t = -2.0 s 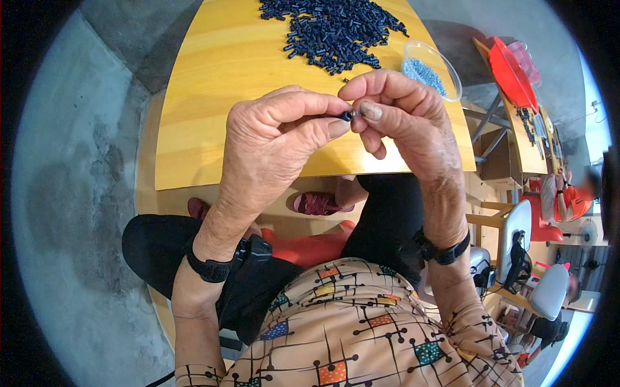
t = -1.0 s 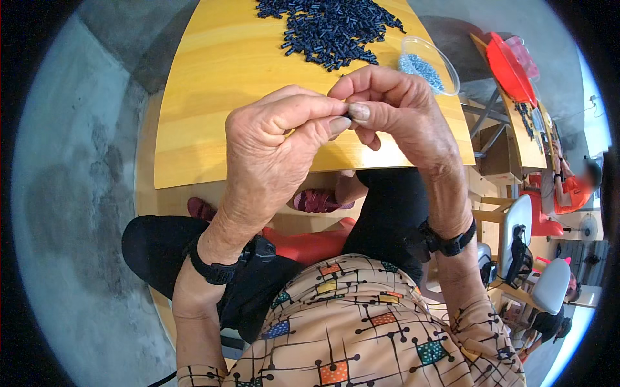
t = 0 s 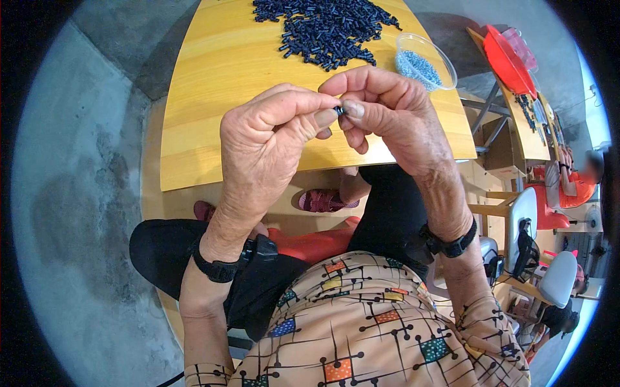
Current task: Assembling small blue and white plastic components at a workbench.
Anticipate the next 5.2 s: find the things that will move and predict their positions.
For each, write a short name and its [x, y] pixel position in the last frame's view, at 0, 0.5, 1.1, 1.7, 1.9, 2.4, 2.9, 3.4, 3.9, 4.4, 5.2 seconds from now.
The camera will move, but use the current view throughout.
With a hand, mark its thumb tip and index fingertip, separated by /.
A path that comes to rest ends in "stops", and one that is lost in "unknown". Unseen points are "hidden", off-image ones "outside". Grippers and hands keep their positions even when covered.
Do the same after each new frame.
dark blue plastic sleeve: [338, 110] [329, 112] [321, 104] [312, 98] [317, 98] [370, 127] [367, 132] [360, 139] [351, 138] [353, 135] [366, 153]
small metal spring: [341, 110] [333, 107] [323, 104] [313, 98] [318, 98] [373, 127] hidden hidden hidden hidden hidden
dark blue plastic plunger: hidden hidden [371, 84] [373, 85] [373, 86] [401, 121] [380, 131] [365, 138] [363, 136] [362, 135] [371, 154]
left hand: [331, 115]/[334, 103] [326, 115]/[329, 108] [314, 106]/[327, 100] [299, 98]/[318, 93] [305, 97]/[322, 93] [359, 122]/[366, 118] [353, 128]/[362, 122] [352, 133]/[356, 134] [343, 128]/[349, 131] [343, 128]/[348, 126] [358, 151]/[362, 147]
right hand: [346, 102]/[328, 95] [334, 110]/[322, 101] [404, 95]/[398, 88] [376, 83]/[375, 80] [376, 87]/[375, 88] [412, 127]/[408, 110] [387, 133]/[385, 120] [366, 145]/[372, 133] [358, 144]/[367, 136] [369, 150]/[361, 128] [375, 152]/[363, 135]

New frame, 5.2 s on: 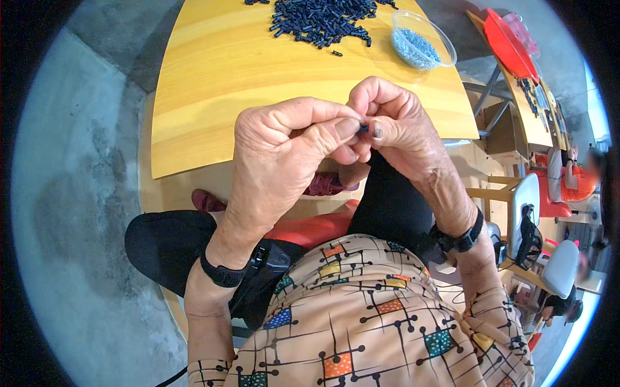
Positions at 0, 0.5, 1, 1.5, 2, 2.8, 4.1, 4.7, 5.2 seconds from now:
dark blue plastic sleeve: [360, 128] [353, 115] [347, 118] [342, 112] [342, 115] [341, 108] hidden hidden [330, 112]
dark blue plastic plunger: [365, 129] [360, 114] [355, 117] [349, 111] [349, 113] [347, 107] hidden hidden [334, 111]
left hand: [351, 125]/[355, 122] [342, 115]/[343, 102] [333, 117]/[337, 109] [329, 113]/[333, 106] [333, 114]/[334, 97] [330, 109]/[331, 100] [336, 116]/[332, 110] stops
right hand: [369, 125]/[356, 109] [368, 117]/[356, 112] [356, 120]/[354, 112] [351, 114]/[351, 108] [352, 113]/[343, 105] [349, 108]/[336, 104] [341, 111]/[341, 105] stops

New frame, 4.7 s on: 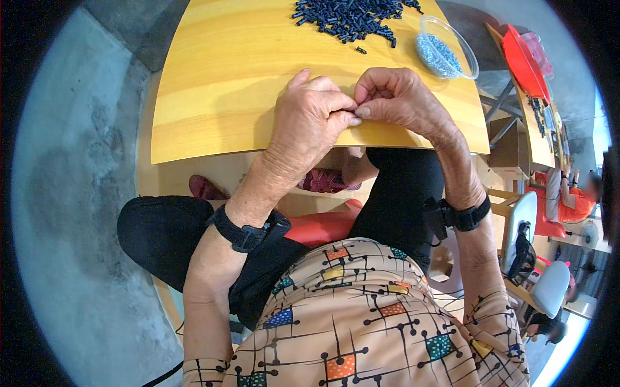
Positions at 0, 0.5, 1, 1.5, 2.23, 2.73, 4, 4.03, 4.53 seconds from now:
left hand: [354, 121]/[349, 109] [353, 118]/[349, 107] [350, 121]/[346, 108] [339, 116]/[338, 105] [340, 119]/[339, 113] [345, 99]/[350, 101] [344, 100]/[346, 92] [344, 99]/[346, 91] [338, 93]/[337, 83]
right hand: [357, 111]/[359, 104] [360, 107]/[359, 107] [353, 112]/[357, 110] [350, 112]/[354, 108] [340, 14]/[299, 31] [343, 10]/[307, 29] [333, 29]/[297, 41] [329, 31]/[297, 43] [302, 42]/[288, 47]

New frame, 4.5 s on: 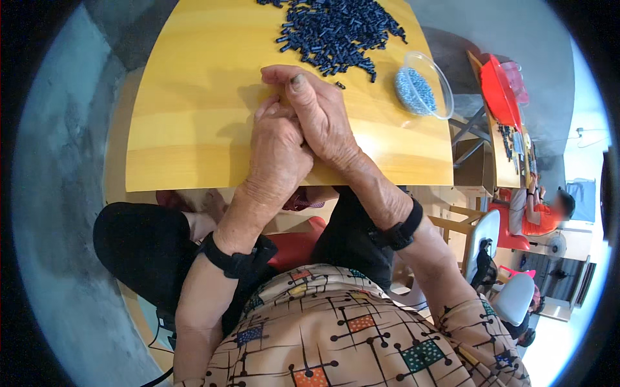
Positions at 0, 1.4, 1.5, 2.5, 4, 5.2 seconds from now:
left hand: [319, 129]/[319, 120] [355, 169]/[360, 168] [357, 172]/[362, 170] [337, 137]/[341, 126] [314, 107]/[314, 98] [336, 109]/[338, 87]
right hand: [294, 81]/[276, 76] [366, 158]/[344, 141] [368, 160]/[345, 143] [466, 106]/[463, 105] [356, 86]/[362, 80] [337, 94]/[333, 95]

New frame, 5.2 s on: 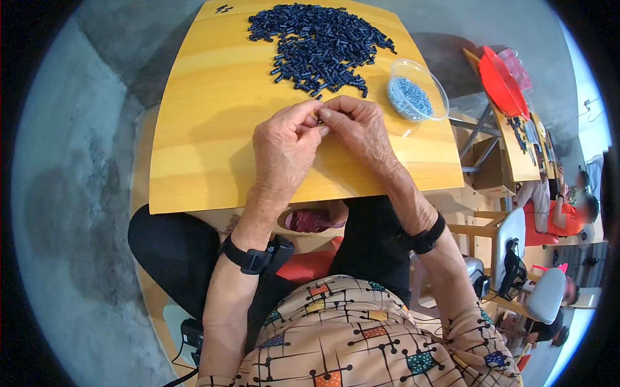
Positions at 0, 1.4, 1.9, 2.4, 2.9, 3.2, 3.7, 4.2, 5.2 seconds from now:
dark blue plastic piece: [319, 120] [298, 147] [309, 158] [306, 151] [307, 153] [310, 154] [314, 157] [311, 157] [328, 154]
left hand: [323, 130]/[321, 109] [306, 156]/[303, 147] [315, 167]/[313, 158] [310, 160]/[311, 151] [312, 162]/[313, 153] [313, 162]/[313, 151] [315, 165]/[316, 156] [312, 164]/[313, 156] [331, 162]/[331, 153]
right hand: [323, 115]/[321, 117] [409, 89]/[410, 84] [406, 101]/[404, 95] [416, 77]/[413, 85] [427, 72]/[418, 74] [425, 73]/[424, 68] [414, 98]/[413, 95] [414, 87]/[411, 87] [430, 87]/[429, 85]

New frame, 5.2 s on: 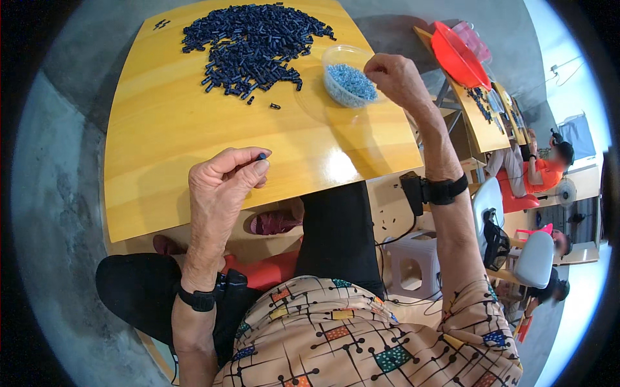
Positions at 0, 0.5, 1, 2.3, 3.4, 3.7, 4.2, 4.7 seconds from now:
dark blue plastic piece: [262, 157] [268, 161] [273, 162] [248, 163] [252, 166] [256, 167] [265, 170] [267, 168]
small metal spring: hidden hidden [364, 71] [264, 158] [274, 160] [271, 166] [280, 160] [285, 159]
left hand: [264, 164]/[266, 155] [270, 169]/[270, 160] [277, 170]/[277, 160] [247, 175]/[248, 162] [239, 165]/[247, 153] [243, 164]/[249, 152] [258, 175]/[259, 163] [264, 176]/[262, 165]
right hand: [373, 69]/[373, 67] [363, 86]/[359, 83] [371, 69]/[363, 71] [271, 153]/[259, 152] [281, 153]/[267, 157] [282, 155]/[266, 165] [292, 150]/[275, 159] [295, 149]/[281, 157]

